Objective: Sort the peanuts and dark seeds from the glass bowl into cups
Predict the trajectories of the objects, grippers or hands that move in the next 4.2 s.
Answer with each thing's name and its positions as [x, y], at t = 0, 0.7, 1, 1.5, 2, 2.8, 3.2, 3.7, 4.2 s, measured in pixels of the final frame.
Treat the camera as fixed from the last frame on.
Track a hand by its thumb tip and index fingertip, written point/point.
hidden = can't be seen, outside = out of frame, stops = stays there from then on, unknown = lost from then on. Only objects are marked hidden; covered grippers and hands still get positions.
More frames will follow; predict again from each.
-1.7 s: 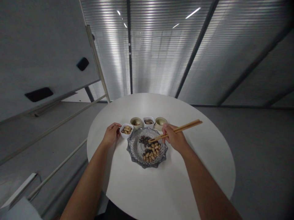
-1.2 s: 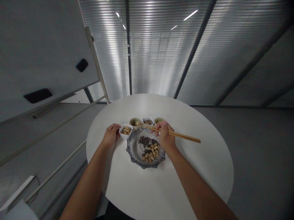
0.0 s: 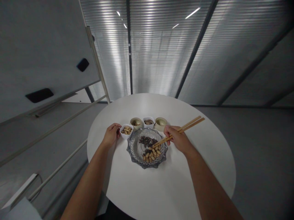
pair of wooden chopsticks: [179, 131] [177, 131] [175, 136] [167, 133] [178, 133] [175, 132] [168, 132] [177, 132] [183, 129]
right hand: [164, 126]/[168, 137] [164, 123]/[167, 135] [166, 124]/[160, 135] [157, 122]/[155, 130] [163, 128]/[168, 139] [168, 120]/[163, 133] [163, 120]/[155, 129] [164, 122]/[166, 134] [172, 120]/[173, 136]

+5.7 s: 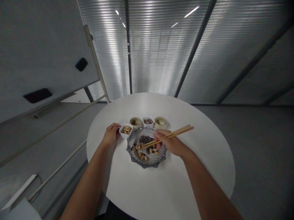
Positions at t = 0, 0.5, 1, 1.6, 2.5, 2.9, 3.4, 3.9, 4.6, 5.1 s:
pair of wooden chopsticks: [168, 136] [177, 133] [186, 133] [177, 133] [168, 136] [169, 136] [167, 133] [171, 129] [171, 134] [168, 136]
right hand: [153, 131]/[157, 142] [161, 128]/[169, 142] [167, 126]/[174, 140] [164, 124]/[164, 137] [154, 130]/[157, 142] [155, 131]/[159, 142] [157, 124]/[159, 138] [167, 117]/[158, 127] [159, 124]/[159, 137] [155, 128]/[157, 141]

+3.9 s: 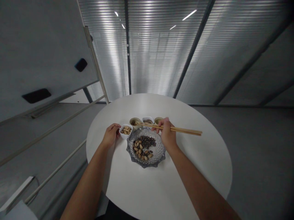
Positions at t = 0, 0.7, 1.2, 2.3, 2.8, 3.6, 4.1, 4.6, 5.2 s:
pair of wooden chopsticks: [170, 128] [171, 133] [168, 135] [165, 136] [167, 145] [170, 137] [164, 140] [161, 139] [161, 137]
right hand: [167, 117]/[158, 127] [159, 124]/[160, 136] [156, 127]/[157, 140] [153, 128]/[154, 140] [158, 133]/[153, 141] [160, 126]/[157, 133] [150, 133]/[152, 144] [148, 133]/[150, 143] [148, 131]/[150, 140]

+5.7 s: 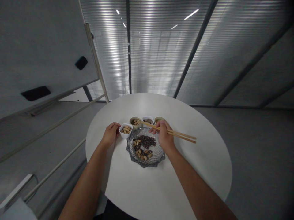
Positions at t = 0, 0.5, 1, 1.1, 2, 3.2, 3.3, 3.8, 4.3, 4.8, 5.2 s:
pair of wooden chopsticks: [168, 131] [170, 134] [175, 135] [174, 135] [172, 137] [173, 132] [173, 131] [173, 132] [171, 135] [167, 136] [166, 137]
right hand: [161, 119]/[157, 127] [158, 125]/[157, 133] [160, 132]/[165, 140] [160, 134]/[164, 141] [158, 136]/[163, 143] [170, 120]/[160, 131] [171, 119]/[159, 129] [162, 122]/[160, 130] [157, 129]/[159, 138] [155, 128]/[155, 139] [156, 128]/[154, 139]

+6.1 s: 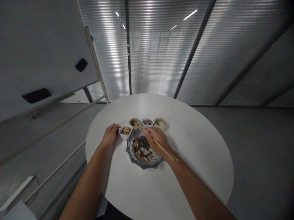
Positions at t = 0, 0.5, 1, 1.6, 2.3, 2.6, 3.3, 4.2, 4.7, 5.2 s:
pair of wooden chopsticks: [156, 142] [169, 137] [166, 137] [162, 139] [163, 138] [168, 143] [158, 143] [165, 144] stops
right hand: [146, 132]/[144, 136] [158, 127]/[156, 138] [159, 127]/[154, 139] [151, 129]/[151, 141] [154, 129]/[151, 141] [159, 131]/[152, 140] [147, 132]/[146, 137] [149, 137]/[154, 148] [146, 140]/[151, 147] [148, 136]/[152, 147]

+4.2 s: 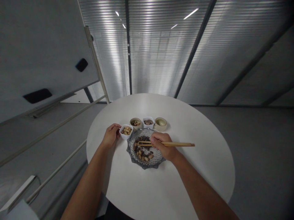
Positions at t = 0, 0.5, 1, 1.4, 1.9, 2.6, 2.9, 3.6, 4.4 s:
right hand: [150, 137]/[155, 148] [148, 140]/[152, 148] [149, 137]/[153, 147] [149, 137]/[154, 148] [149, 138]/[155, 148] [149, 135]/[151, 146] [153, 131]/[152, 143] [152, 131]/[151, 142] [147, 135]/[151, 145]

